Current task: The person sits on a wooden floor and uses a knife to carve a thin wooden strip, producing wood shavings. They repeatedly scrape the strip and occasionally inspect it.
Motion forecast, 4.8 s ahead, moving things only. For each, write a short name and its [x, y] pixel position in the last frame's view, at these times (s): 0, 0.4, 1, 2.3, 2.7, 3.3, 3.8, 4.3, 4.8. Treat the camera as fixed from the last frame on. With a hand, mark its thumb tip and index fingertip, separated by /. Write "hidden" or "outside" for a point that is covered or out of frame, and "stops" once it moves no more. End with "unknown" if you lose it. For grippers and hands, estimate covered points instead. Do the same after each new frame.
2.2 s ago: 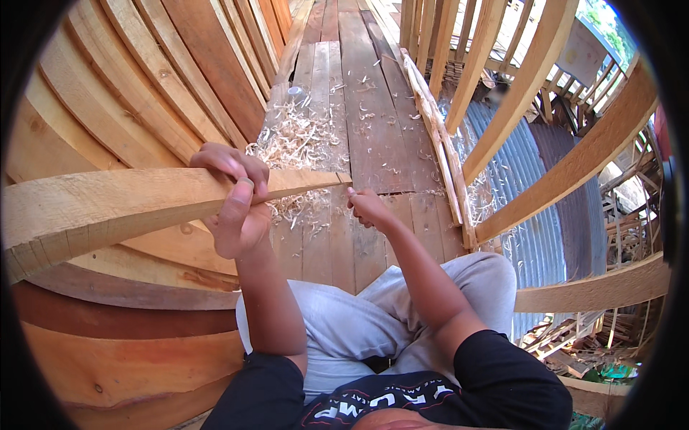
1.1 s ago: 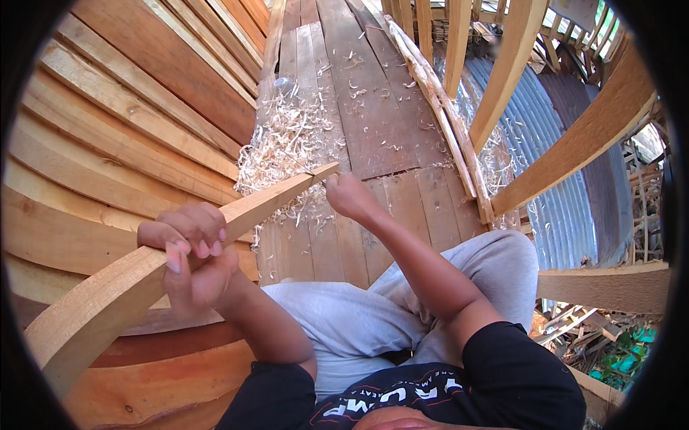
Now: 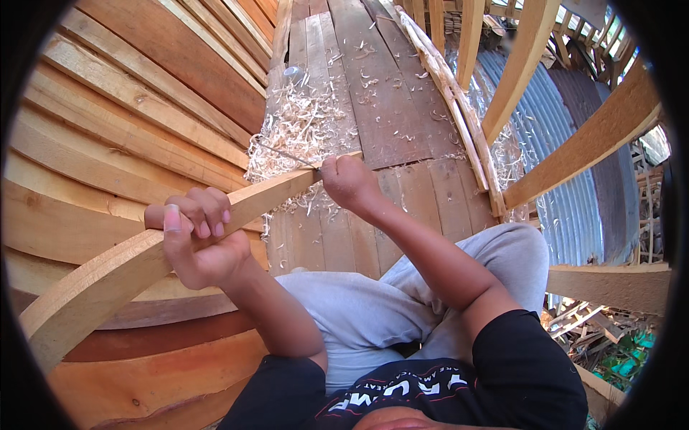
carving knife: [306, 164] [279, 182] [316, 167] [319, 163] [321, 163] [306, 176] [328, 162] [324, 162] [345, 161]
left hand: [166, 215]/[181, 232] [164, 219]/[178, 238] [153, 211]/[165, 231] [154, 220]/[168, 238] [154, 220]/[170, 237] [157, 223]/[171, 238] [157, 220]/[172, 239] [156, 222]/[173, 240] [157, 227]/[173, 240]
right hand: [329, 156]/[334, 179] [326, 168]/[332, 188] [340, 164]/[345, 182] [342, 162]/[346, 184] [342, 162]/[348, 182] [335, 165]/[342, 185] [338, 163]/[346, 187] [347, 159]/[352, 182] [357, 163]/[360, 181]

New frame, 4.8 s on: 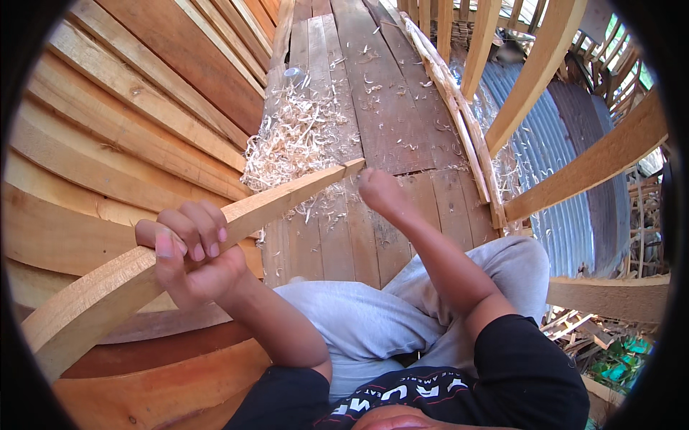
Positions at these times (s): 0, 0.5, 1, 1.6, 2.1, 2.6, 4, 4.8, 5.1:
curved wooden strip: [164, 256] [159, 257] [166, 254] [166, 248] [176, 251] [178, 247] [165, 260] [159, 241] [153, 245]
carving knife: [349, 168] [301, 182] [310, 181] [335, 169] [312, 174] [300, 183] [340, 169] [351, 149] [342, 156]
left hand: [157, 242]/[174, 255] [149, 237]/[167, 256] [154, 240]/[170, 256] [147, 232]/[165, 250] [152, 246]/[168, 262] [149, 234]/[167, 255] [166, 241]/[180, 254] [144, 227]/[161, 243] [149, 226]/[165, 239]
right hand: [362, 171]/[364, 190] [337, 177]/[345, 204] [343, 173]/[348, 198] [356, 170]/[357, 191] [340, 173]/[344, 197] [330, 176]/[339, 205] [360, 169]/[361, 186] [363, 159]/[369, 171] [355, 169]/[352, 177]

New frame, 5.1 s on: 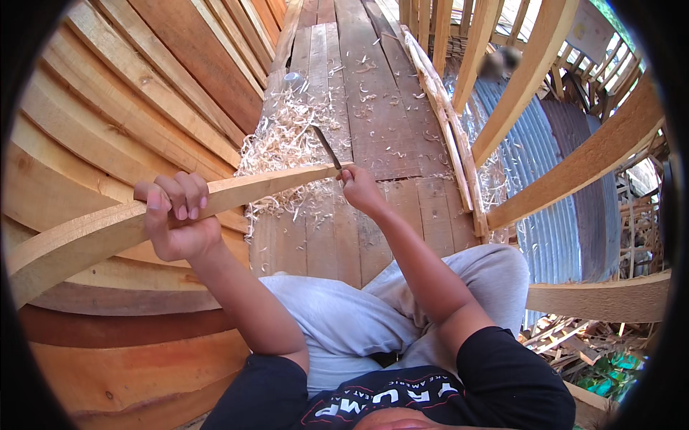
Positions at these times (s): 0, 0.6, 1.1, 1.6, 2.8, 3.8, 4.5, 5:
curved wooden strip: [151, 215] [163, 211] [166, 210] [166, 212] [160, 208] [181, 213] [181, 201] [171, 212]
carving knife: [333, 158] [333, 160] [330, 158] [330, 160] [336, 171] [327, 157] [313, 169] [364, 162]
left hand: [150, 196]/[162, 211] [158, 196]/[169, 210] [159, 198]/[169, 215] [162, 201]/[173, 216] [132, 188]/[149, 205] [177, 205]/[185, 217] [154, 184]/[163, 205] [183, 190]/[190, 207]
right hand: [344, 171]/[341, 179] [342, 168]/[339, 184] [334, 165]/[339, 186] [336, 164]/[348, 187] [334, 182]/[335, 192] [346, 161]/[343, 179] [337, 165]/[337, 187] [372, 170]/[373, 183]

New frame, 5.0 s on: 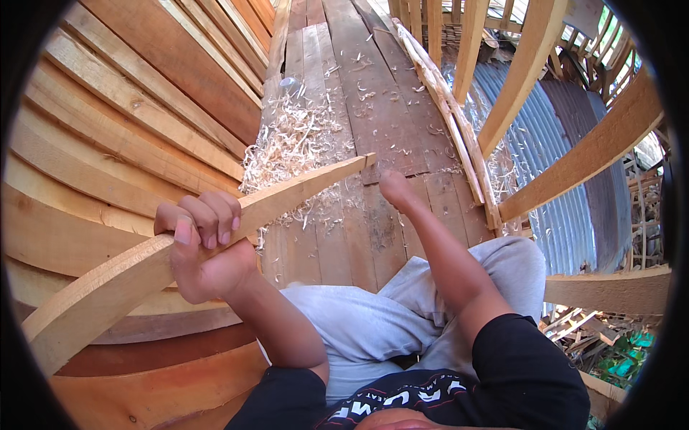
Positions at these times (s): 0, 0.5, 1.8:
curved wooden strip: [172, 247] [179, 235] [154, 80]
carving knife: [369, 163] [319, 168] [345, 143]
left hand: [180, 225]/[191, 239] [158, 227]/[171, 240] [220, 61]/[223, 74]
right hand: [378, 172]/[381, 184] [342, 168]/[347, 189] [354, 155]/[352, 180]

